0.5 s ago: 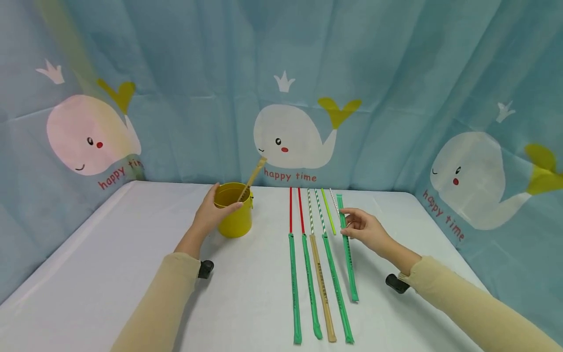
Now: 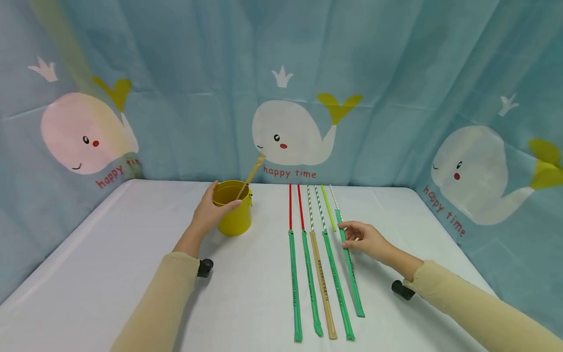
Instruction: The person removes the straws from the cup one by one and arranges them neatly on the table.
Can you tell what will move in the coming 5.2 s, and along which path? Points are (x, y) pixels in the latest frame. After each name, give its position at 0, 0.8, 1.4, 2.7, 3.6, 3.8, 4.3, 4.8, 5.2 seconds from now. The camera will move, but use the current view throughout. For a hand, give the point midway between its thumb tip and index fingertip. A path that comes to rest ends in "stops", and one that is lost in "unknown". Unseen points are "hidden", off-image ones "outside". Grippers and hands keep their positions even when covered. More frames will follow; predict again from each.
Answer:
green paper-wrapped straw: (349, 263) (354, 287) stops
brown paper-wrapped straw: (244, 189) (244, 189) (244, 189) (244, 189) (244, 189) (244, 189) (243, 190) (250, 185) (261, 180)
right hand: (337, 237) (334, 260) (334, 257) (324, 229) (272, 184) (259, 181) (239, 179) (243, 177) (263, 170)

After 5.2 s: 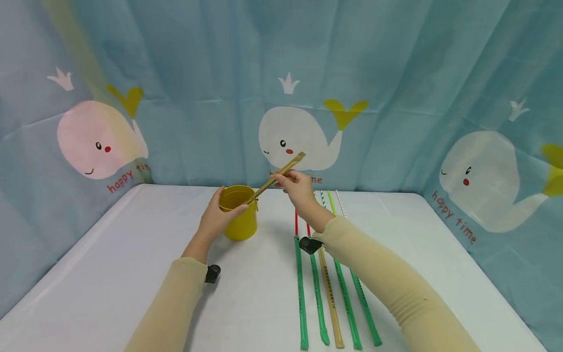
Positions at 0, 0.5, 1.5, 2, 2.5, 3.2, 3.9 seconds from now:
brown paper-wrapped straw: (267, 185) (299, 175) (352, 225) (357, 245) (364, 265) (371, 286) (372, 292)
right hand: (269, 175) (300, 165) (342, 198) (348, 217) (350, 237) (352, 261) (354, 261)

